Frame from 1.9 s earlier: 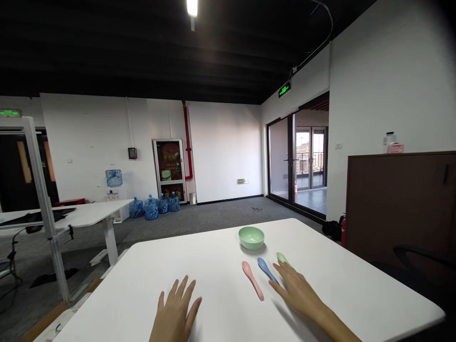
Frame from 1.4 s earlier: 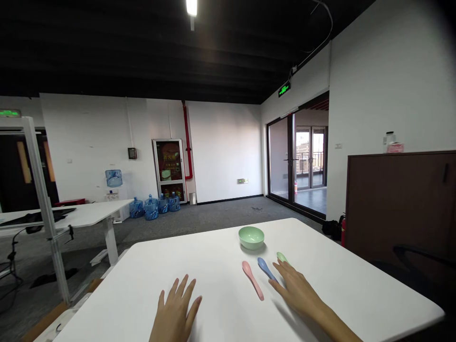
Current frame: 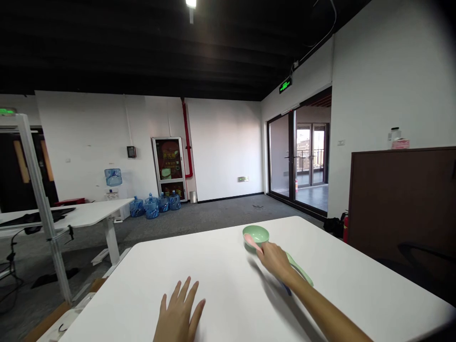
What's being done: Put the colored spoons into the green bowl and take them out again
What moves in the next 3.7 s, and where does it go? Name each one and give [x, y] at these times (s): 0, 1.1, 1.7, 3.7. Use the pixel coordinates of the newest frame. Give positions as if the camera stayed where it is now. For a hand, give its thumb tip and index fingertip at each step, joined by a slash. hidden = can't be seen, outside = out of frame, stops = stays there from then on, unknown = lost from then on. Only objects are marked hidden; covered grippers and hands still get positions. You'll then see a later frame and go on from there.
pink spoon: [254, 245] [257, 240] [258, 242] [258, 233]
right hand: [261, 250]/[263, 258] [256, 236]/[261, 236] [269, 263]/[271, 248] [261, 233]/[266, 242]

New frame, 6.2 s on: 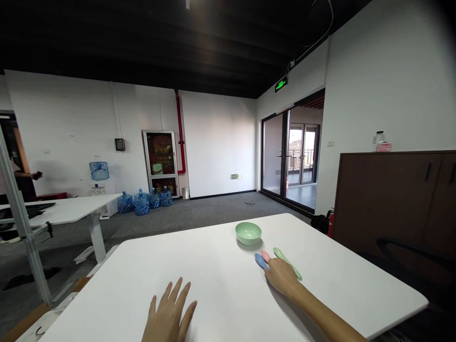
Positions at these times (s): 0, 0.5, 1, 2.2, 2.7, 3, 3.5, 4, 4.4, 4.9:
blue spoon: [264, 264] [250, 265] [246, 267] [249, 277] stops
left hand: [187, 305]/[190, 285] [187, 307]/[190, 286] [186, 307]/[189, 286] [184, 301]/[185, 282] [183, 303]/[183, 284] [183, 302]/[183, 283] [184, 302]/[183, 284] [179, 305]/[180, 285] stops
right hand: [271, 270]/[263, 256] [258, 270]/[259, 279] [254, 275]/[253, 280] [260, 270]/[262, 251] [261, 275]/[262, 256] [259, 274]/[261, 255] [258, 275]/[260, 256] [258, 272]/[259, 256] [271, 255]/[278, 266] [281, 266]/[280, 276]

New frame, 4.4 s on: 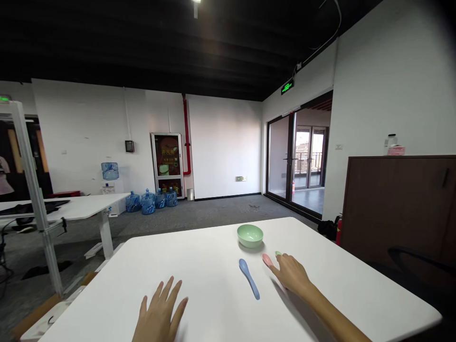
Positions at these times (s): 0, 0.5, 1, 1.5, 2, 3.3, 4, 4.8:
pink spoon: [269, 263] [271, 264] [252, 233] [249, 238] [250, 238] [252, 240] [249, 239] [283, 247]
right hand: [271, 258]/[278, 270] [281, 269]/[281, 279] [256, 234]/[259, 239] [249, 237]/[256, 234] [253, 232]/[258, 235] [255, 250]/[252, 245] [248, 240]/[254, 234] [291, 253]/[293, 262]

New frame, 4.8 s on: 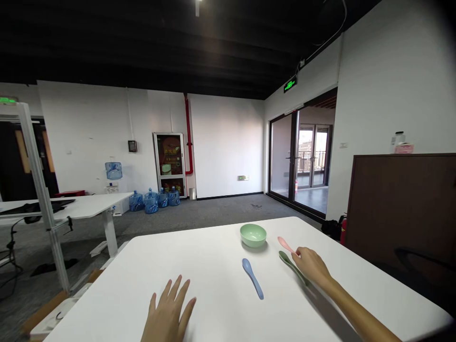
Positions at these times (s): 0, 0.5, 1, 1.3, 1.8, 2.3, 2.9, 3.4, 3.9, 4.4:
pink spoon: [288, 247] [297, 258] [298, 259] [297, 259] [306, 264] stops
green spoon: [293, 267] [293, 267] [293, 267] [293, 267] [288, 260] [274, 259] [273, 263] [275, 263] [276, 265] [278, 266]
right hand: [296, 253]/[298, 262] [306, 264]/[306, 272] [305, 266]/[306, 273] [298, 258]/[304, 270] [298, 268]/[289, 253] [280, 268]/[283, 275] [280, 270]/[281, 275] [281, 269]/[283, 276] [258, 274]/[260, 255] [261, 281]/[263, 262]

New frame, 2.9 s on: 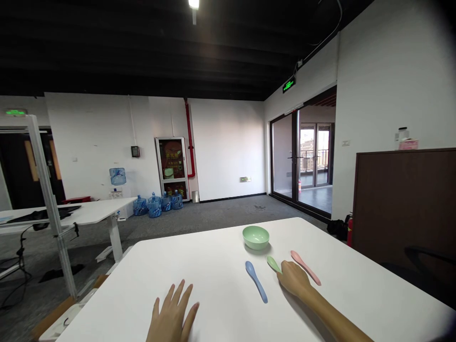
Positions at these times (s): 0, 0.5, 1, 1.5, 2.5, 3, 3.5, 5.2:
pink spoon: [305, 267] [305, 267] [305, 267] [305, 267] [305, 267] [302, 263] [301, 261] [254, 240]
left hand: [190, 307]/[192, 287] [190, 307]/[193, 286] [194, 302]/[195, 283] [199, 301]/[200, 282] unknown
right hand: [284, 273]/[285, 278] [284, 272]/[286, 279] [260, 277]/[262, 257] [263, 284]/[265, 265] [264, 285]/[265, 266] [281, 260]/[282, 255] [307, 265]/[310, 274] [255, 236]/[260, 237]

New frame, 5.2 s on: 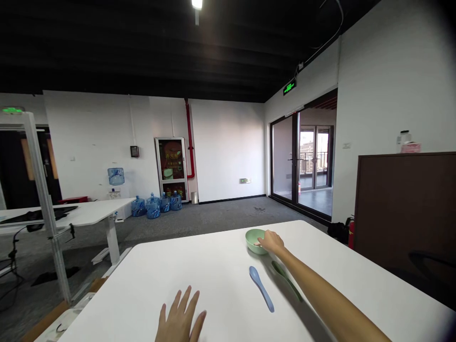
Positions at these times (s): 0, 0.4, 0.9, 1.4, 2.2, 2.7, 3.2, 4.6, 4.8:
pink spoon: [259, 244] [264, 247] [264, 247] [264, 247] [259, 239] [257, 235] [251, 264] [250, 284] [254, 291]
right hand: [259, 240]/[264, 241] [274, 253]/[275, 247] [283, 284]/[281, 269] [274, 258]/[273, 257] unknown

